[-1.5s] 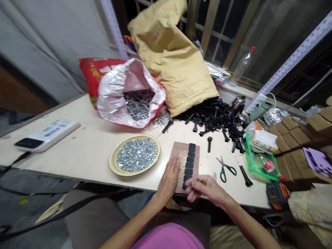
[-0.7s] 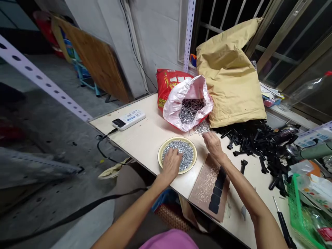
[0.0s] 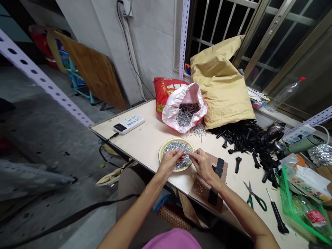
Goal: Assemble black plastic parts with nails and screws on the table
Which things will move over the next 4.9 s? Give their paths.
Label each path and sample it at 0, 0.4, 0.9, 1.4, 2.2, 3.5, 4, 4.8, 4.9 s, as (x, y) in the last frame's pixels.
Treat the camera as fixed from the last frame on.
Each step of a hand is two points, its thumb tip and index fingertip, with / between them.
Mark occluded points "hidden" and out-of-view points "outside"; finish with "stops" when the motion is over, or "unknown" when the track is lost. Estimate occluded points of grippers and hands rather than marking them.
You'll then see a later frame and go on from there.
black plastic part with nail: (193, 156) (192, 155) (195, 159) (196, 163) (197, 164) hidden hidden hidden hidden
left hand: (186, 151)/(184, 151) (185, 152)/(184, 151) (190, 155)/(188, 154) (191, 158)/(191, 158) (192, 159)/(192, 159) (197, 183)/(208, 172) stops
right hand: (189, 157)/(183, 154) (189, 156)/(183, 154) (192, 159)/(189, 159) (193, 161)/(192, 164) (196, 164)/(194, 164) (227, 174)/(224, 176) unknown

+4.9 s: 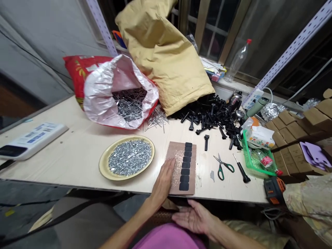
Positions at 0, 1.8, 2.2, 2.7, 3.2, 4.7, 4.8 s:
bunch of black plastic parts: hidden (174, 143) (177, 139) (177, 140) (179, 141) (168, 139) (141, 141)
right hand: (183, 197)/(177, 211) (183, 139)/(181, 139) (193, 125)/(191, 120) (207, 141)/(208, 134) (206, 131)/(203, 131) (181, 137)/(175, 137) (173, 132)/(170, 133)

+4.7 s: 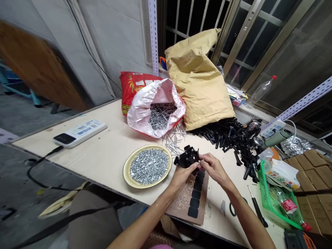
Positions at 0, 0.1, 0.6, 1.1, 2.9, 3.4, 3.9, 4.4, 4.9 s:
bunch of black plastic parts: (187, 158) (167, 156) (139, 158) hidden (156, 157) (163, 161) (163, 160) (154, 155) (158, 152)
metal nail: hidden hidden hidden hidden (182, 145) (172, 151) (170, 149) hidden hidden
metal nail: hidden hidden hidden hidden hidden hidden hidden (182, 150) (176, 144)
left hand: (199, 162)/(197, 160) (181, 159)/(178, 154) (153, 163)/(154, 154) unknown
right hand: (200, 158)/(194, 157) (192, 151)/(188, 151) (191, 145)/(188, 147) (187, 146)/(187, 145) (190, 141)/(188, 144) (174, 147)/(174, 149) (169, 149)/(171, 151) (188, 150)/(187, 152) (185, 138)/(184, 140)

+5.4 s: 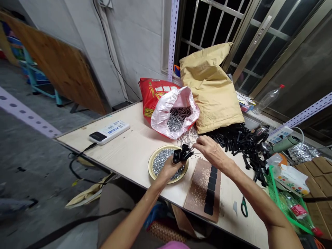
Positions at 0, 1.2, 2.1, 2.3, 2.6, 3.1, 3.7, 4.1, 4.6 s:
bunch of black plastic parts: (182, 154) (187, 157) (181, 152) (171, 151) (180, 152) (188, 150) (192, 149) (198, 144) (196, 142)
metal nail: hidden hidden (196, 152) (198, 151) (196, 142) (194, 144) hidden hidden hidden
left hand: (186, 161)/(184, 159) (187, 162)/(187, 159) (186, 159)/(183, 157) (183, 157)/(179, 153) (186, 159)/(185, 156) (190, 159)/(189, 157) (202, 159)/(199, 153) (203, 147)/(198, 147) (202, 146)/(200, 144)
right hand: (194, 147)/(192, 150) (192, 146)/(193, 135) (200, 152)/(199, 155) (203, 149)/(202, 151) (202, 141)/(199, 142) (196, 144)/(193, 146) (204, 149)/(199, 147) (200, 148)/(198, 145) (197, 145)/(196, 143)

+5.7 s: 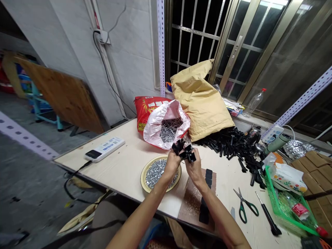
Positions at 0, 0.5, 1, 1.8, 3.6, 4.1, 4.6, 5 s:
bunch of black plastic parts: (184, 151) (183, 152) (184, 152) (184, 152) (185, 159) (203, 152) (193, 150) (191, 151)
black plastic part with nail: hidden hidden hidden hidden (180, 148) (178, 155) (174, 155) (181, 161)
left hand: (187, 148)/(184, 148) (182, 147)/(175, 151) (184, 148)/(184, 146) (183, 147)/(180, 142) (173, 145)/(184, 147) (182, 150)/(176, 144) (178, 149)/(173, 145) (182, 155)/(181, 157)
right hand: (185, 155)/(184, 153) (190, 151)/(190, 155) (184, 154)/(182, 153) (184, 155)/(184, 155) (184, 161)/(185, 160) (201, 143)/(201, 142) (191, 151)/(192, 145) (181, 172)/(172, 175)

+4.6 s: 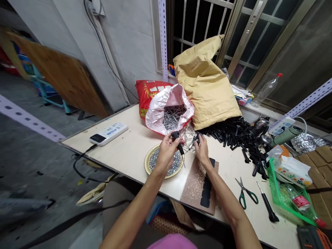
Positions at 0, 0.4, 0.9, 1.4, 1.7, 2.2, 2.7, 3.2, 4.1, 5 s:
black plastic part with nail: (178, 142) (184, 149) (203, 149) (193, 161) (185, 161) (182, 160) (182, 160) (184, 162) (185, 160) (185, 163)
left hand: (181, 137)/(177, 132) (186, 143)/(185, 145) (176, 159)/(177, 162) (174, 156)/(176, 158) (174, 156)/(175, 158) (172, 156)/(174, 158) (175, 155)/(174, 159) (179, 159)/(176, 161) (178, 157)/(178, 155) (181, 159)/(179, 158)
right hand: (195, 139)/(197, 134) (184, 160)/(176, 162) (200, 149)/(195, 140) (190, 161)/(184, 157) (181, 162)/(174, 156) (179, 161)/(172, 156) (180, 162)/(174, 157) (180, 162)/(178, 162) (182, 161)/(178, 159) (183, 162)/(182, 163)

